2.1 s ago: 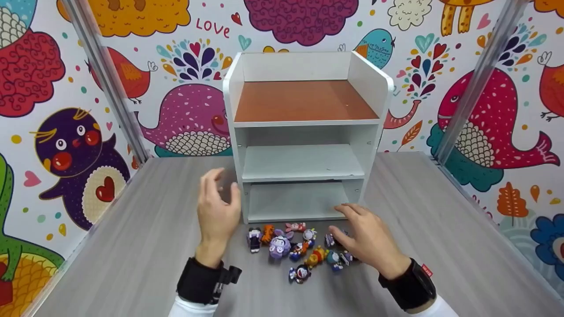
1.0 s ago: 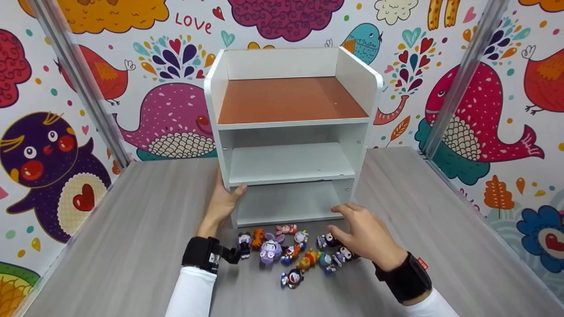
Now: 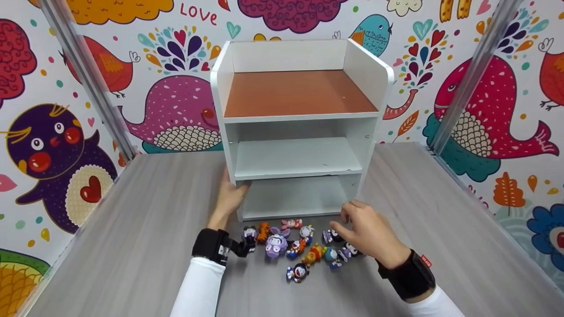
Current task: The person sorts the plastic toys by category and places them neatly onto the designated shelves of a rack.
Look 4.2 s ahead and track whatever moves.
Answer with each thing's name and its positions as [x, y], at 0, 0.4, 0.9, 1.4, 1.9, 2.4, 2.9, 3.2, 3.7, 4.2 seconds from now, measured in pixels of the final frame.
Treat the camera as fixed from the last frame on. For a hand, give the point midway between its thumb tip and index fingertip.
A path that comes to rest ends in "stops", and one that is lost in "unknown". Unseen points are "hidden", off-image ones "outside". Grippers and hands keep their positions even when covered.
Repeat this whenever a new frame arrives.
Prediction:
right hand: [337, 230] [331, 231] [317, 219] [304, 230] [274, 222] [266, 230] stops

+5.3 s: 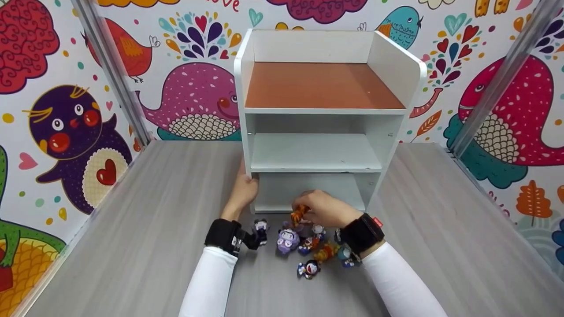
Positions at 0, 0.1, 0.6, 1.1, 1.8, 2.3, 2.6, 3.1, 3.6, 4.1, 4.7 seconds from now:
orange tiger figurine: [299, 214] [302, 213] [316, 208] [325, 206] [330, 205] [333, 204] [335, 203] [335, 201] [335, 200] [336, 197] [339, 196]
right hand: [298, 218] [301, 218] [313, 215] [323, 213] [324, 218] [326, 216] [329, 216] [328, 211] [329, 209] [331, 207] [335, 203]

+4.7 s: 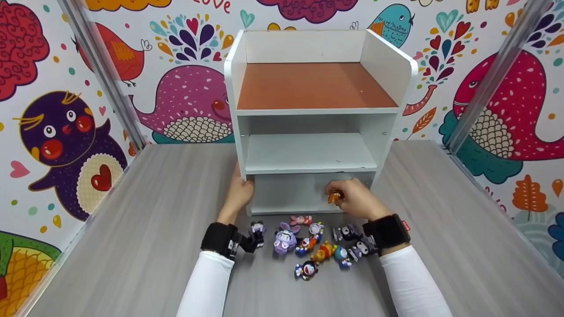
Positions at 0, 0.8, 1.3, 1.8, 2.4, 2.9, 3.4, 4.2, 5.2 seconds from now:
right hand: [331, 203] [335, 198] [339, 200] [342, 201] [342, 201] [342, 200] [343, 200] [342, 200] [342, 193]

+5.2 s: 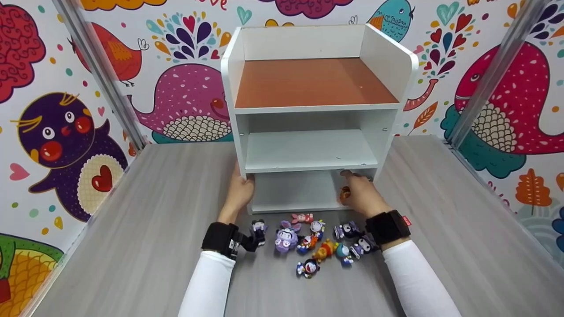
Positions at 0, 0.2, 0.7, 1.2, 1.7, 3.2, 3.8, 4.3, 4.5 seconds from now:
right hand: [343, 190] [342, 190] [339, 204] [333, 219] [311, 243] [323, 255] [324, 251] [328, 249] [328, 248]

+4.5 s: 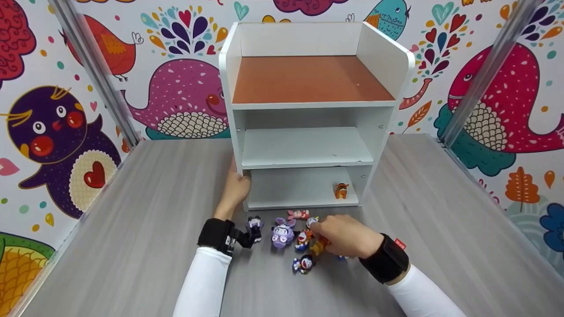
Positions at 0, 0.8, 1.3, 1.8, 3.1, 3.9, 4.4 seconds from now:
yellow bear figurine: [319, 246] [317, 230] [318, 224] [317, 219] [322, 205] [316, 192] [318, 188]
right hand: [324, 244] [320, 236] [317, 231] [309, 224] [313, 216] [313, 197] [317, 193]

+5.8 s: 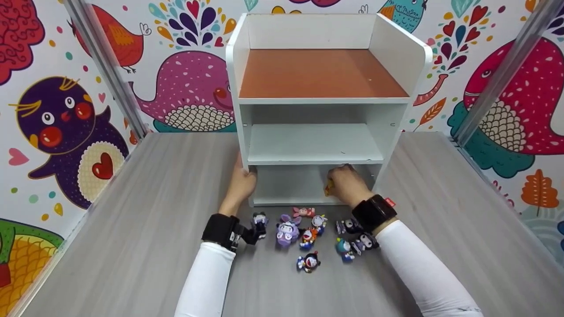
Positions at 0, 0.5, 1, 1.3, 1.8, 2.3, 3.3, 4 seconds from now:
right hand: [332, 192] [330, 190] [320, 192] [307, 197] [323, 197] [301, 208] [301, 214] [303, 213]

